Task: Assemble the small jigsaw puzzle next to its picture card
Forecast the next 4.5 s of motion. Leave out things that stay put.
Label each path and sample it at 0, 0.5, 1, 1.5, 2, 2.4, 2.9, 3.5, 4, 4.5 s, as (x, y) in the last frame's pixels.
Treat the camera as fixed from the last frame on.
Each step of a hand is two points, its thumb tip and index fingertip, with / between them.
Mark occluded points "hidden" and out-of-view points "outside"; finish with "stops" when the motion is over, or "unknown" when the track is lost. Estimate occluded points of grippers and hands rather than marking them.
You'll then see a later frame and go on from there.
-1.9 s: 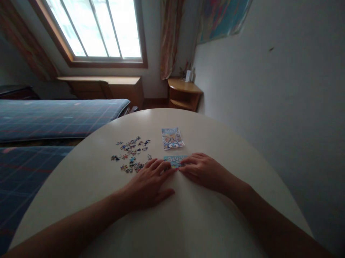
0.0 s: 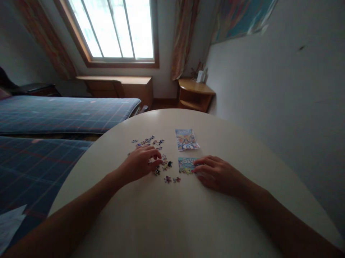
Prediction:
left hand: (161, 160)/(160, 161) (172, 178)/(171, 173) (152, 149)/(153, 146) (142, 140)/(142, 134) (140, 143)/(143, 138) (133, 140)/(134, 141) (139, 141)/(136, 141) (137, 144)/(132, 140) (134, 155)/(134, 141) (141, 167)/(140, 164)

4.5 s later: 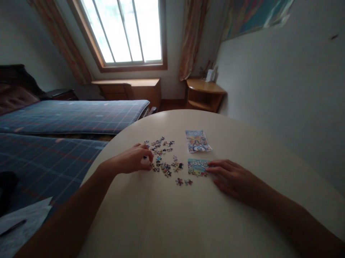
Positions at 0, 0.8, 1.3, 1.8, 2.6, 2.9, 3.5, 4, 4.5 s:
yellow-green jigsaw piece: (176, 166) (176, 166) (197, 176) (197, 177) (202, 177) (203, 178) (204, 179) (204, 179) hidden
left hand: (152, 168)/(151, 165) (166, 169)/(167, 170) (193, 178)/(193, 177) (193, 178)/(192, 175) (193, 185)/(201, 175) (195, 189)/(204, 175) (198, 198)/(207, 181) stops
right hand: (217, 179)/(206, 171) (215, 181)/(205, 172) (198, 185)/(199, 174) (198, 179)/(199, 174) (205, 182)/(202, 175) (206, 182)/(203, 174) (211, 183)/(206, 178) (212, 186)/(204, 181) (213, 184)/(208, 183)

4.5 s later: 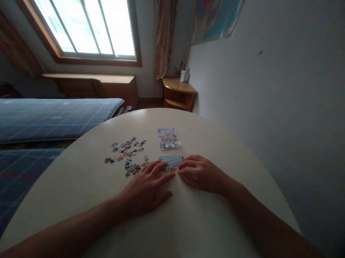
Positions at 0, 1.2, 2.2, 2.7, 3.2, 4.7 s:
left hand: (169, 192)/(176, 175) (143, 163)/(145, 154) (145, 157)/(147, 150) (144, 156)/(146, 151) (131, 151)/(134, 150) (148, 162)/(150, 162)
right hand: (182, 176)/(178, 176) (184, 173)/(178, 157) (184, 173)/(178, 159) (185, 168)/(178, 159) stops

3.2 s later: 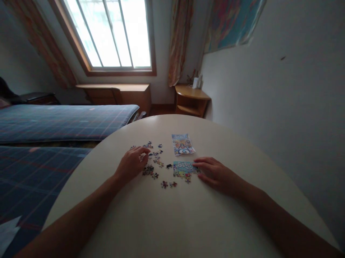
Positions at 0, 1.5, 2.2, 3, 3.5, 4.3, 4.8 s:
pink and green jigsaw piece: (173, 184) (173, 184) (175, 179) (197, 172) (195, 174) (192, 176) (192, 177)
left hand: (147, 155)/(150, 154) (163, 166)/(165, 166) (177, 175)/(174, 179) (180, 196)/(192, 182) (179, 200)/(192, 183) (174, 204)/(191, 185) (176, 201)/(190, 185)
right hand: (199, 175)/(192, 166) (199, 175)/(192, 166) (177, 184)/(176, 173) (199, 172)/(201, 167) (197, 179)/(196, 173) (194, 179)/(190, 174) (196, 178)/(189, 176)

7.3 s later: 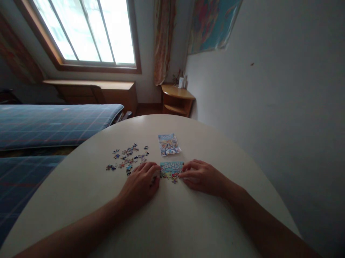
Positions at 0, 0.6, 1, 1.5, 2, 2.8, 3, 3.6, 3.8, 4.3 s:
left hand: (157, 176)/(161, 170) (145, 162)/(148, 157) (147, 179)/(148, 158) (142, 166)/(143, 153) (144, 165)/(142, 152) (131, 157)/(130, 148) (120, 154)/(120, 147) (135, 167)/(137, 164) (139, 177)/(142, 167) (138, 176)/(140, 170)
right hand: (186, 181)/(178, 178) (187, 181)/(180, 177) (186, 180)/(180, 177) (189, 169)/(184, 162) (188, 170)/(183, 166) stops

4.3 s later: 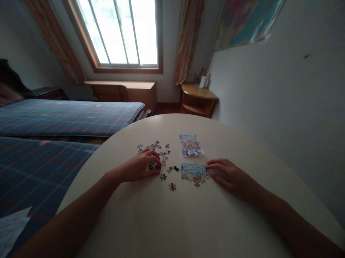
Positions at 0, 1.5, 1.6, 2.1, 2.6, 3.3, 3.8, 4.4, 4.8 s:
dark blue multicolored jigsaw piece: (163, 177) (163, 176) (163, 176) (189, 190) (204, 180) (207, 181) (207, 182) (206, 185) (208, 187)
left hand: (159, 173)/(161, 168) (159, 175)/(160, 173) (161, 174)/(162, 172) (190, 193)/(184, 183) (190, 199)/(198, 178) (189, 208)/(202, 189) (185, 210)/(200, 191) (185, 207)/(199, 192) (185, 203)/(199, 190)
right hand: (213, 174)/(206, 170) (212, 174)/(205, 170) (212, 175)/(206, 169) (191, 193)/(190, 192) (205, 180)/(205, 185) (211, 179)/(212, 182) (210, 181)/(212, 181) (209, 182)/(208, 182) (210, 185)/(209, 183)

